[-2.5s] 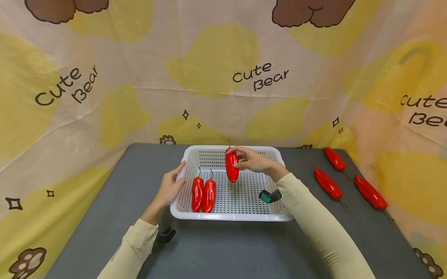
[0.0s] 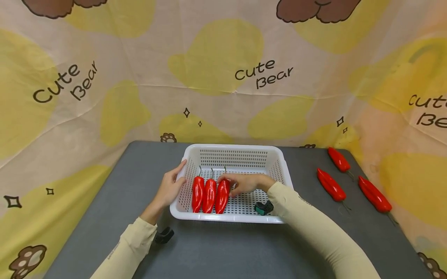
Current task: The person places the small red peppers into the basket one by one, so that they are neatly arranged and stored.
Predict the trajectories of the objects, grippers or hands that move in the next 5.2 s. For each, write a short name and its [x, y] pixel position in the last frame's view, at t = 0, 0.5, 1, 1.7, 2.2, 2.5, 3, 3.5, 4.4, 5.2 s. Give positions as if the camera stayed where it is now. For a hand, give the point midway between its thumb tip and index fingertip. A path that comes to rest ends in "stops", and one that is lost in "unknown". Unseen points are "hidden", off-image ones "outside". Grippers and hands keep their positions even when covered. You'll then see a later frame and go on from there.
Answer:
right hand: [221, 191] [220, 192] [220, 193] [221, 192] [228, 176] [242, 165] [273, 157] [307, 164] [332, 180] [330, 187]

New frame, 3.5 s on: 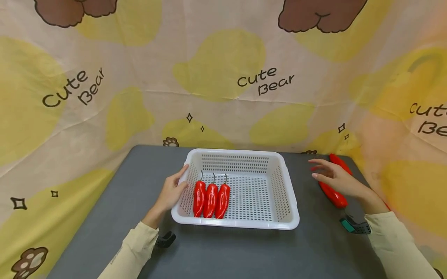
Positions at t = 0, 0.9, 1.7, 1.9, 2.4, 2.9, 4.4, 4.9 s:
small red pepper: [333, 194] [333, 194] [331, 190] [332, 191] [331, 190] [332, 179] [308, 158] [281, 154]
right hand: [309, 170] [333, 186] [332, 192] [331, 194] [332, 196] [336, 185] [319, 145] [285, 137]

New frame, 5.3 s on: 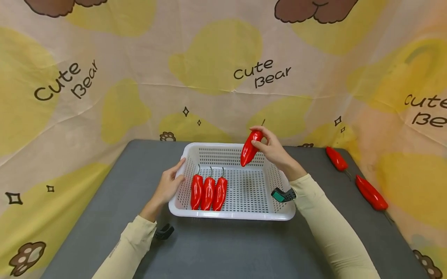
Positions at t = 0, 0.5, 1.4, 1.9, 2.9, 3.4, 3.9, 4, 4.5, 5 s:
small red pepper: [251, 148] [237, 160] [235, 191] [234, 193] stops
right hand: [249, 136] [232, 150] [229, 181] [230, 184] [228, 182] [231, 162] [250, 146] [258, 143] [292, 142] [310, 147]

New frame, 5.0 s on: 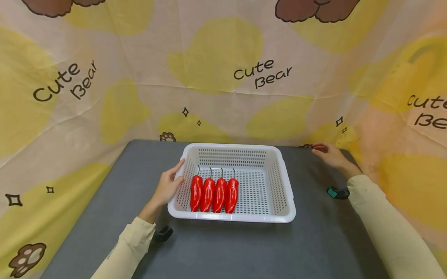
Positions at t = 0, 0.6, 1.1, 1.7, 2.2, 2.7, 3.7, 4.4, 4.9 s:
small red pepper: [338, 158] [338, 158] [335, 158] [334, 158] [334, 158] [336, 158] [331, 155] [323, 149] [317, 153]
right hand: [310, 147] [333, 152] [338, 163] [336, 161] [337, 161] [339, 162] [337, 155] [334, 147] [324, 143]

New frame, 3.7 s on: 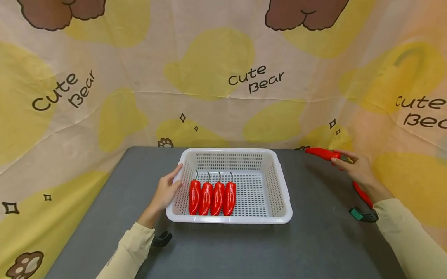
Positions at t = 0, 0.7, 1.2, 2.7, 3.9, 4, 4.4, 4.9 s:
small red pepper: [323, 153] [316, 147] [310, 151] [251, 162] [244, 155] [241, 157] [240, 170] [244, 188]
right hand: [330, 155] [327, 147] [317, 143] [250, 146] [239, 143] [235, 147] [234, 162] [236, 180]

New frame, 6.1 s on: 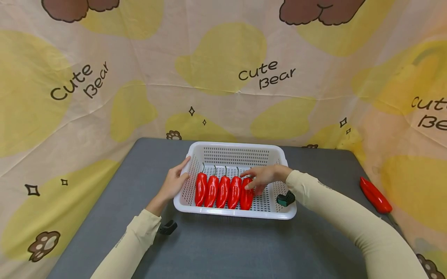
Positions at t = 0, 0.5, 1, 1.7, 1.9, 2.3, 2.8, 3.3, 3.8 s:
right hand: [240, 183] [242, 181] [244, 185] [240, 181] [241, 182] [242, 183] [245, 182] [257, 166] [278, 153]

